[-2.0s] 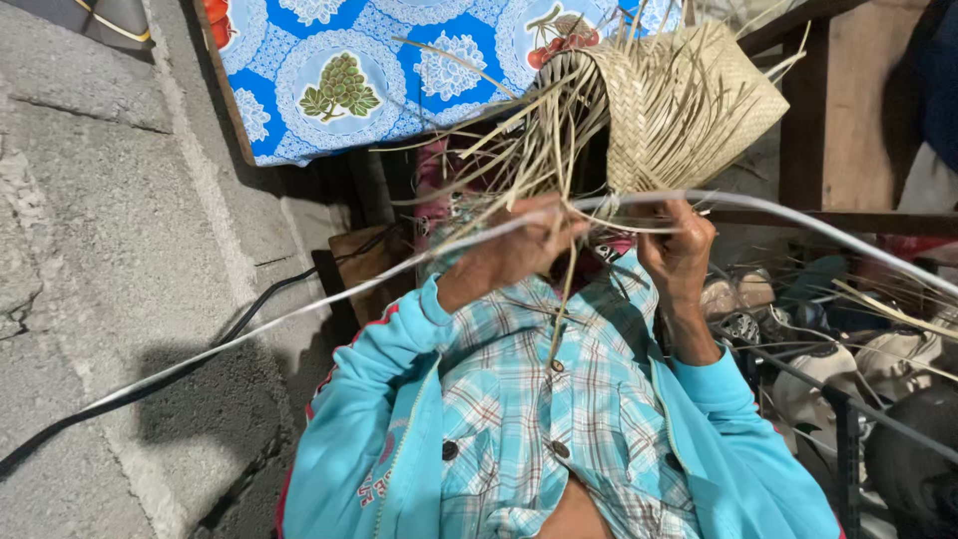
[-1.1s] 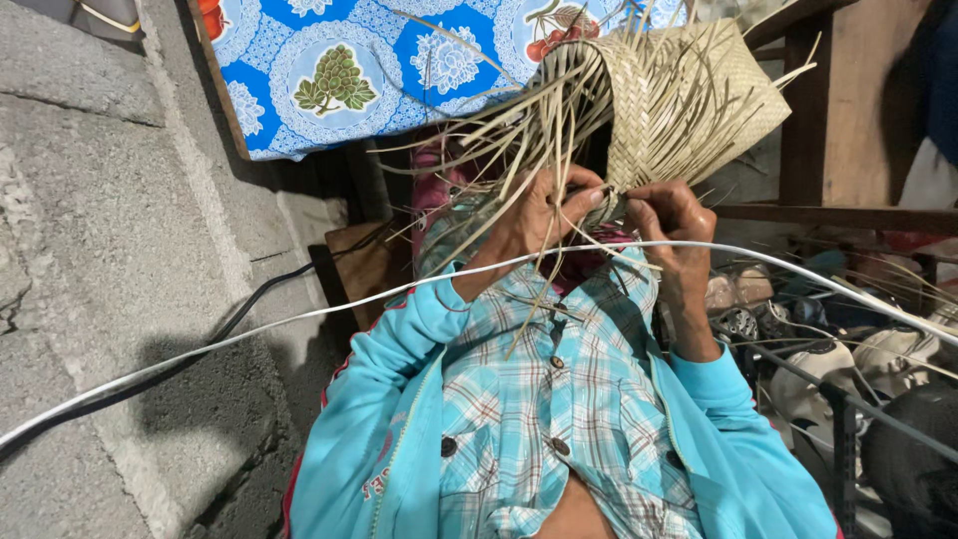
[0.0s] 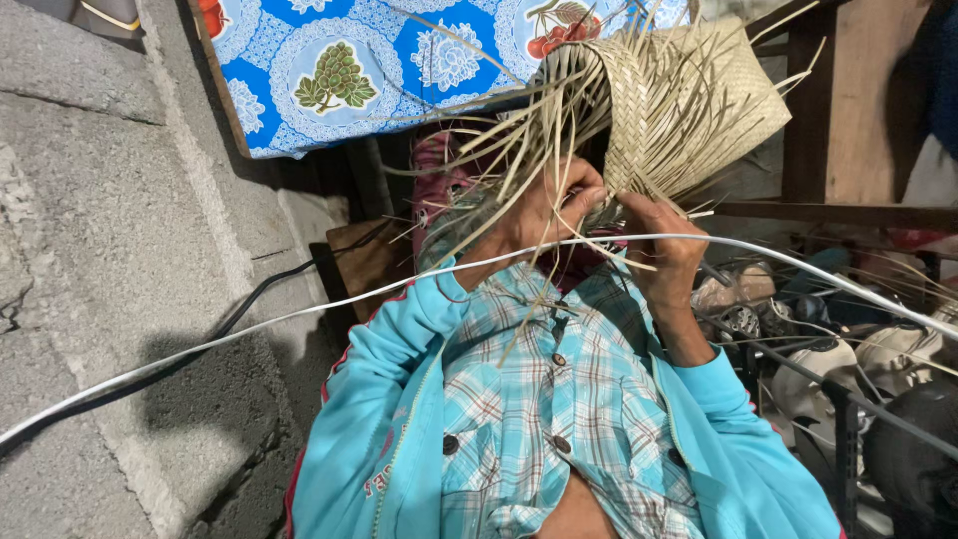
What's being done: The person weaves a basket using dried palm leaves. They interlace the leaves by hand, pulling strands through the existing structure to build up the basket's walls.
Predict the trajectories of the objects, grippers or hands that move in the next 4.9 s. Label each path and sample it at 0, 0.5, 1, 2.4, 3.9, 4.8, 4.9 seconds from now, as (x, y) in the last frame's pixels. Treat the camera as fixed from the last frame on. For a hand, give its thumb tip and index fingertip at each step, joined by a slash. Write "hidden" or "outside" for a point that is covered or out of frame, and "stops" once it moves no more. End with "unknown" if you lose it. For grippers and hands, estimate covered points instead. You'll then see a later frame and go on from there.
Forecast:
left hand: (602, 197)/(592, 194) (599, 204)/(592, 200) (613, 213)/(601, 213) (598, 186)/(589, 199) (625, 166)/(616, 182) stops
right hand: (628, 220)/(623, 195) (643, 245)/(615, 198) (641, 251)/(617, 213) (747, 308)/(730, 266) (666, 238)/(651, 197) (650, 215)/(646, 190) (645, 213)/(644, 192)

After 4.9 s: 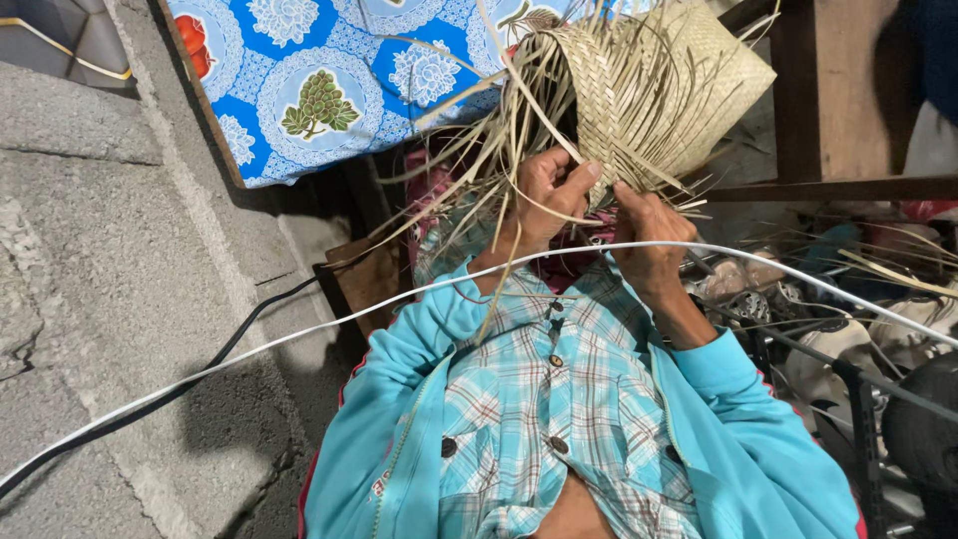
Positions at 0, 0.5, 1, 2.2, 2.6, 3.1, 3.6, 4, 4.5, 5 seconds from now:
left hand: (597, 168)/(593, 183) (587, 170)/(569, 153) (588, 181)/(580, 157) (591, 174)/(586, 170) (592, 172)/(589, 168) (603, 192)/(613, 176) (561, 88)/(567, 108) (590, 185)/(580, 173) (596, 177)/(584, 170) (598, 178)/(589, 169)
right hand: (628, 207)/(622, 187) (619, 205)/(616, 184) (595, 175)/(601, 147) (883, 141)/(856, 152) (615, 237)/(623, 209) (621, 216)/(625, 198) (627, 213)/(632, 206) (629, 211)/(633, 200) (627, 200)/(632, 192) (636, 204)/(633, 187)

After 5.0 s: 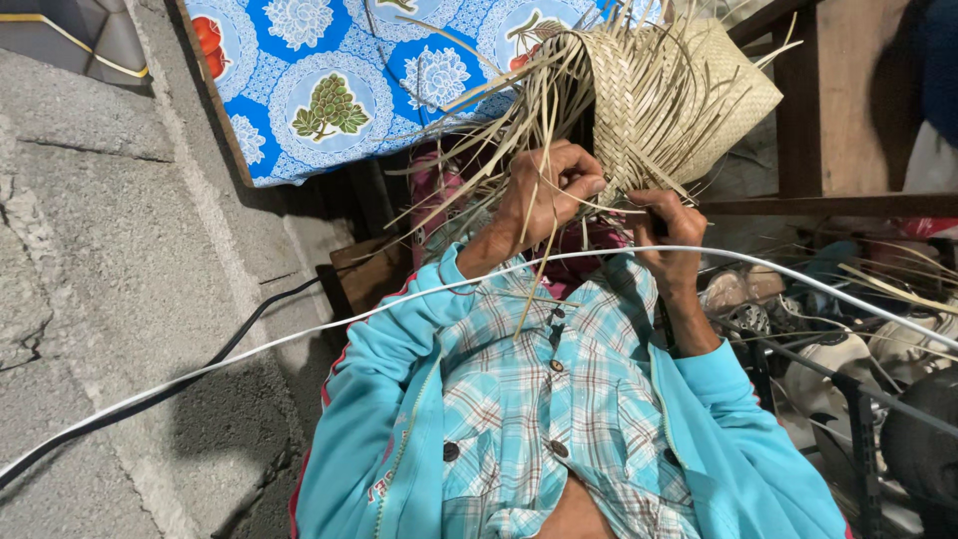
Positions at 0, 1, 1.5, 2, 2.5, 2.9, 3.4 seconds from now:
left hand: (601, 184)/(593, 175) (608, 174)/(602, 171) (605, 213)/(579, 199) (614, 184)/(596, 175) (601, 172)/(591, 174) (610, 154)/(603, 156) (609, 175)/(605, 137)
right hand: (637, 211)/(635, 194) (629, 199)/(627, 192) (628, 203)/(627, 175) (631, 221)/(623, 180) (638, 243)/(622, 196) (668, 299)/(655, 258) (783, 311)/(775, 281)

